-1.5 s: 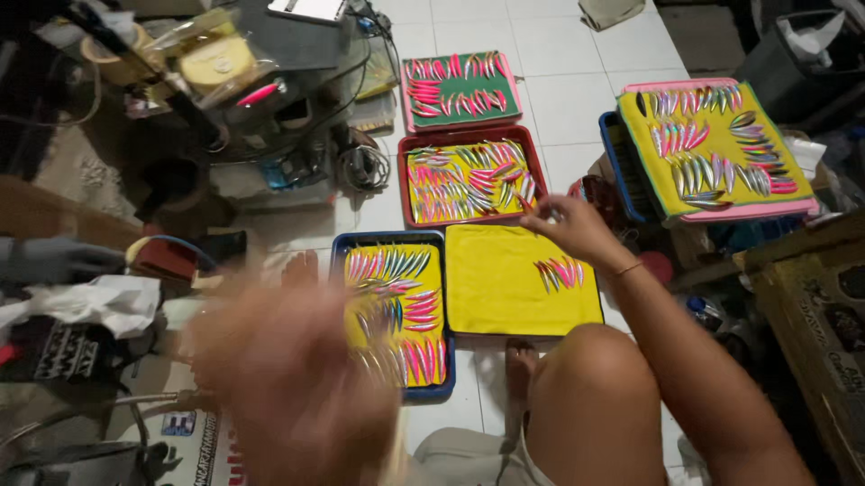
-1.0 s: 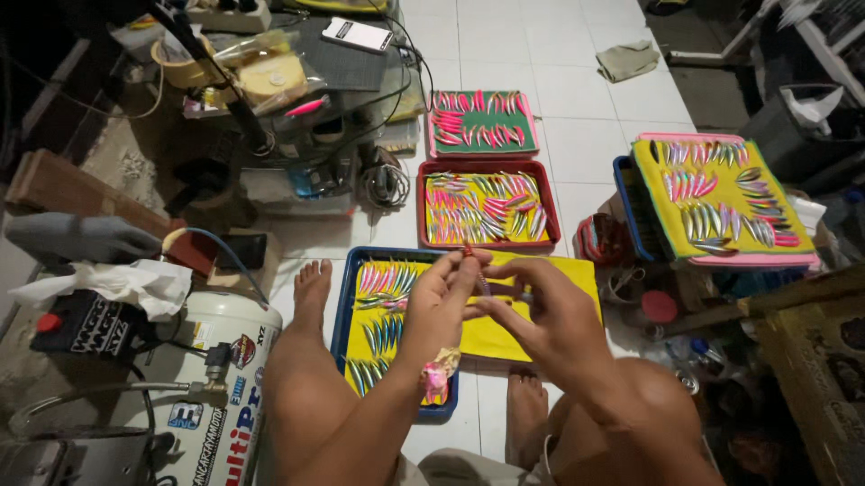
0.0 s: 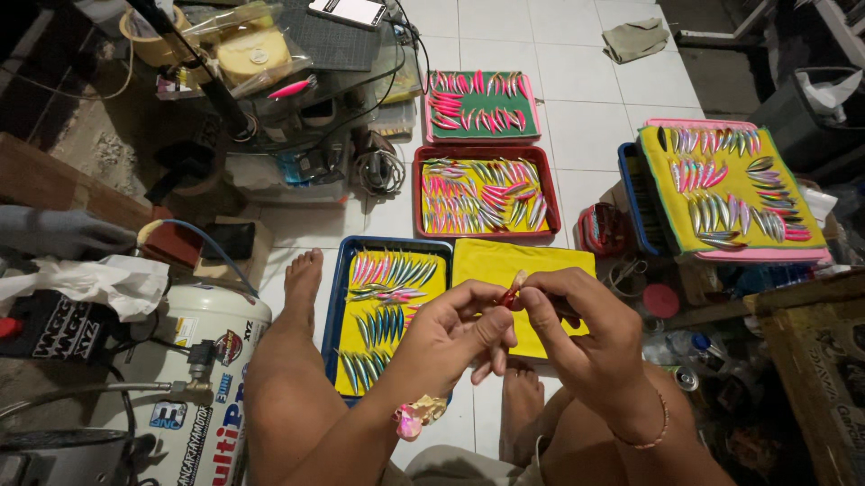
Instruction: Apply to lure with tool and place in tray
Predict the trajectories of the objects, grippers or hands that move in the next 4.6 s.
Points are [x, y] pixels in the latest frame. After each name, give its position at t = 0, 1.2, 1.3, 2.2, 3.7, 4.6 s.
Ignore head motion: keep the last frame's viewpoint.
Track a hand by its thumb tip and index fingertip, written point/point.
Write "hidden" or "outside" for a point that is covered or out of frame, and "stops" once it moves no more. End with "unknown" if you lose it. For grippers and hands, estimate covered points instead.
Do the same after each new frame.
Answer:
red-headed silver fishing lure: [503, 308] [496, 325] [496, 325] [495, 330] [493, 295] [492, 296]
left hand: [508, 317]/[517, 301] [495, 300]/[514, 316] [497, 300]/[514, 316] [502, 306]/[514, 319] [505, 306]/[498, 288] [511, 305]/[499, 296]
right hand: [531, 296]/[522, 290] [525, 295]/[520, 298] [523, 297]/[520, 297] [523, 303]/[520, 308] [520, 294]/[510, 273] [518, 292]/[507, 270]

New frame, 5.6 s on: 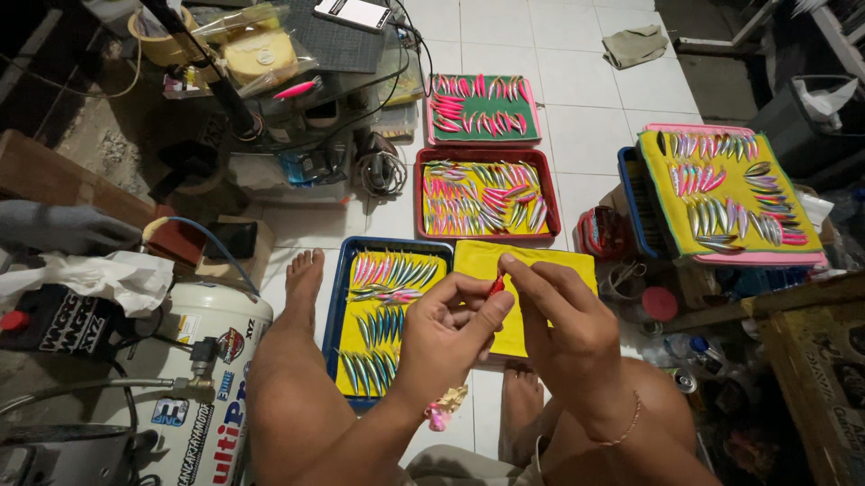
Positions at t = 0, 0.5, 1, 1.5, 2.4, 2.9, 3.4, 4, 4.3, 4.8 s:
red-headed silver fishing lure: [492, 290] [478, 298] [467, 283] [463, 282] [461, 284] [455, 277] [451, 275] [474, 282] [476, 282] [488, 288]
small blue-handled craft knife: hidden [590, 289] hidden hidden hidden hidden hidden [548, 311] [548, 297] [560, 291]
left hand: [507, 298]/[499, 299] [502, 295]/[497, 285] [488, 288]/[489, 275] [480, 286]/[484, 274] [483, 287]/[488, 281] [456, 278]/[481, 288] [449, 273]/[476, 275] [477, 289]/[485, 265] [478, 289]/[492, 269] [486, 309]/[505, 298]
right hand: [523, 286]/[508, 264] [527, 285]/[508, 263] [528, 288]/[509, 274] [516, 292]/[508, 263] [515, 299]/[501, 285] [506, 306]/[490, 301] [509, 303]/[508, 275] [505, 301]/[507, 308] [509, 292]/[511, 300] [523, 281]/[525, 291]

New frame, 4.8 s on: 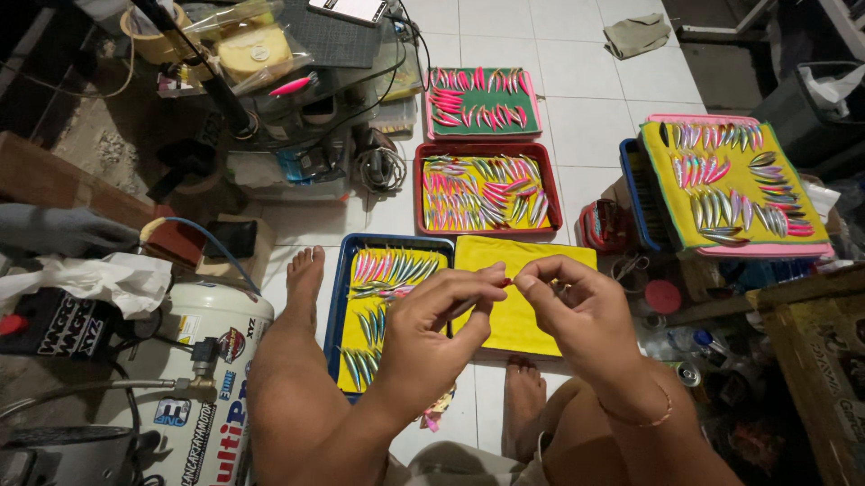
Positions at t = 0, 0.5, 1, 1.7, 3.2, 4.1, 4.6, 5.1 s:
red-headed silver fishing lure: [487, 286] [499, 295] [480, 300] [488, 284] [496, 284] [464, 286] [449, 270] [442, 266]
small blue-handled craft knife: [560, 288] [575, 284] hidden hidden hidden hidden hidden [529, 280]
left hand: [484, 308]/[503, 297] [493, 303]/[505, 284] [476, 279]/[508, 277] [495, 294]/[500, 270] [503, 296]/[506, 276] [487, 285]/[497, 279] [475, 275]/[479, 261] [462, 274]/[466, 245]
right hand: [522, 278]/[524, 289] [542, 275]/[537, 270] [545, 274]/[538, 253] [522, 286]/[520, 253] [531, 284]/[517, 248] [527, 286]/[517, 270] [509, 293]/[493, 281] [519, 298]/[506, 274]

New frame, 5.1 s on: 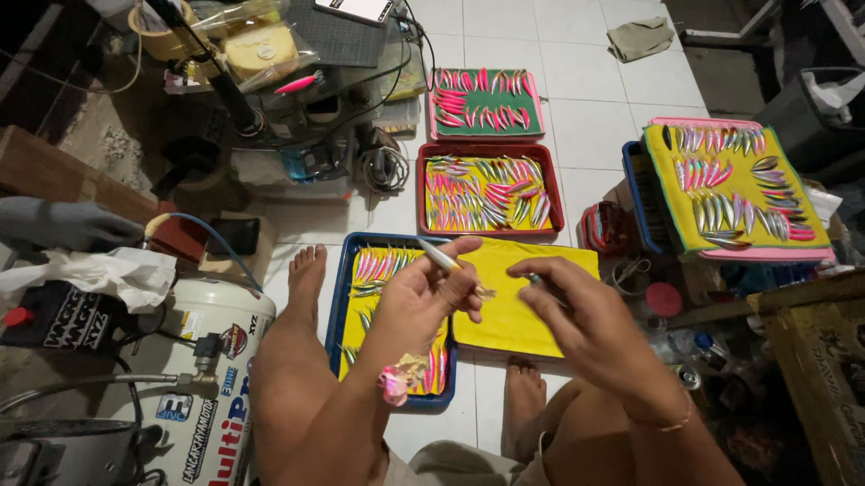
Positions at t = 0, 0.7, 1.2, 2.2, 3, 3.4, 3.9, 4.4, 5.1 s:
red-headed silver fishing lure: [449, 263] [448, 263] [455, 266] [468, 270] [461, 263] [469, 271] [469, 281] [489, 291] [484, 285]
small blue-handled craft knife: [535, 279] hidden hidden hidden [544, 300] [546, 298] [562, 288] [565, 294] [543, 333]
left hand: [469, 272]/[472, 244] [472, 269]/[477, 238] [483, 278]/[479, 242] [487, 289]/[480, 248] [476, 285]/[474, 240] [488, 289]/[485, 254] [492, 294]/[492, 272] [495, 293]/[506, 288] [493, 281]/[494, 281]
right hand: [525, 296]/[512, 273] [509, 307]/[498, 275] [506, 303]/[499, 282] [514, 304]/[498, 286] [501, 310]/[495, 277] [505, 310]/[498, 301] [521, 284]/[510, 282] [531, 280]/[523, 274] [511, 298]/[511, 291]

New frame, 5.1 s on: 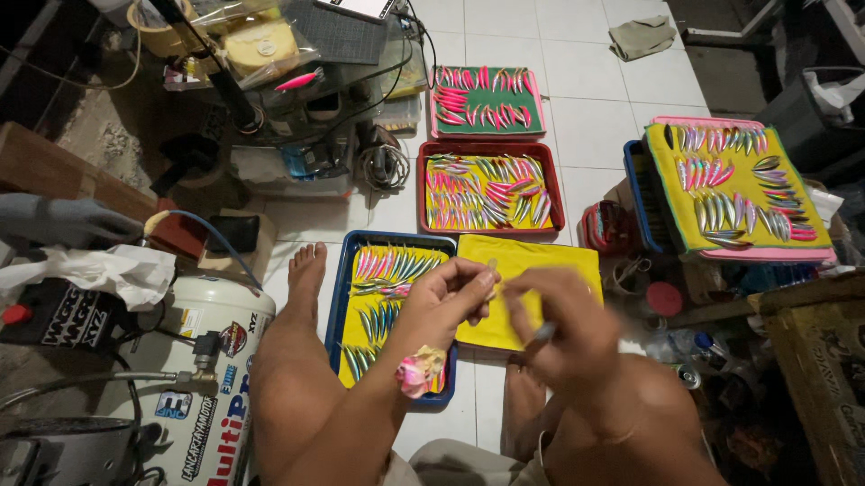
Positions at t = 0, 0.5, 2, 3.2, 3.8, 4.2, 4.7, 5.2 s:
red-headed silver fishing lure: [484, 283] [466, 291] [494, 286] [490, 300] [496, 302] [496, 298] stops
small blue-handled craft knife: [543, 332] [453, 406] [534, 339] [538, 353] [549, 347] [546, 350] [525, 355] [529, 363]
left hand: [493, 279]/[494, 280] [460, 255]/[462, 239] [466, 269]/[468, 256] [455, 275]/[467, 280] [456, 283]/[473, 287] [457, 273]/[451, 283] [468, 272]/[468, 269] [432, 247]/[432, 280]
right hand: [512, 296]/[511, 290] [441, 362]/[422, 351] [490, 308]/[495, 281] [491, 321]/[490, 295] [496, 325]/[494, 299] [496, 320]/[497, 294] [501, 306]/[501, 285] [508, 308]/[510, 285]

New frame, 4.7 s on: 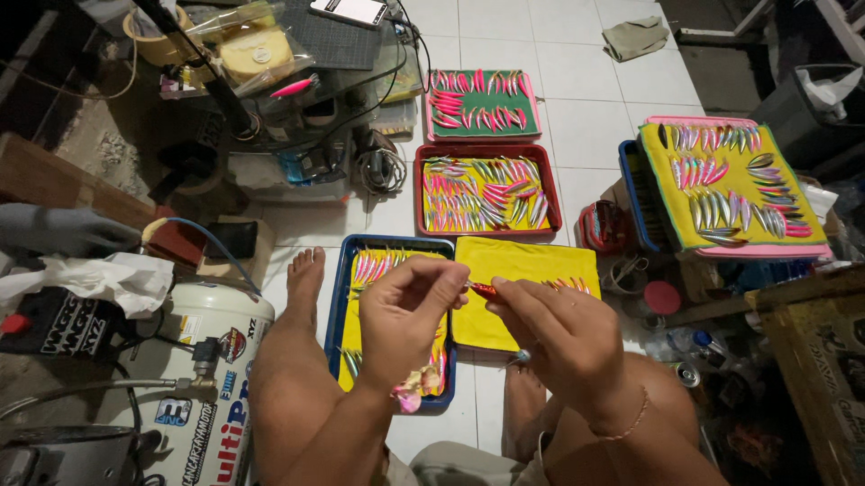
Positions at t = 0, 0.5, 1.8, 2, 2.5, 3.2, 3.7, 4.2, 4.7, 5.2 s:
red-headed silver fishing lure: [488, 290] [491, 297] [507, 288] [501, 285] [511, 235] [395, 248] [376, 250] [396, 270] [396, 270] hidden
small blue-handled craft knife: [522, 356] [525, 364] [557, 333] [545, 331] [572, 280] hidden hidden hidden hidden hidden
red-headed silver fishing lure: hidden hidden hidden hidden [544, 293] [544, 293] [544, 293] [544, 293] [542, 281] [426, 218]
left hand: [463, 274]/[464, 271] [427, 250]/[428, 283] [422, 257]/[436, 284] [468, 272]/[483, 276] [337, 223]/[373, 256] [266, 234]/[260, 219] [271, 235]/[286, 223] [294, 230]/[288, 216] [304, 225]/[325, 245] [430, 234]/[433, 218]
right hand: [497, 308]/[496, 287] [503, 309]/[505, 287] [509, 305]/[510, 283] [513, 290]/[503, 276] [538, 255]/[533, 231] [444, 278]/[447, 281] [430, 292]/[433, 293] [547, 298]/[546, 291] [535, 290]/[546, 299] [466, 242]/[466, 254]

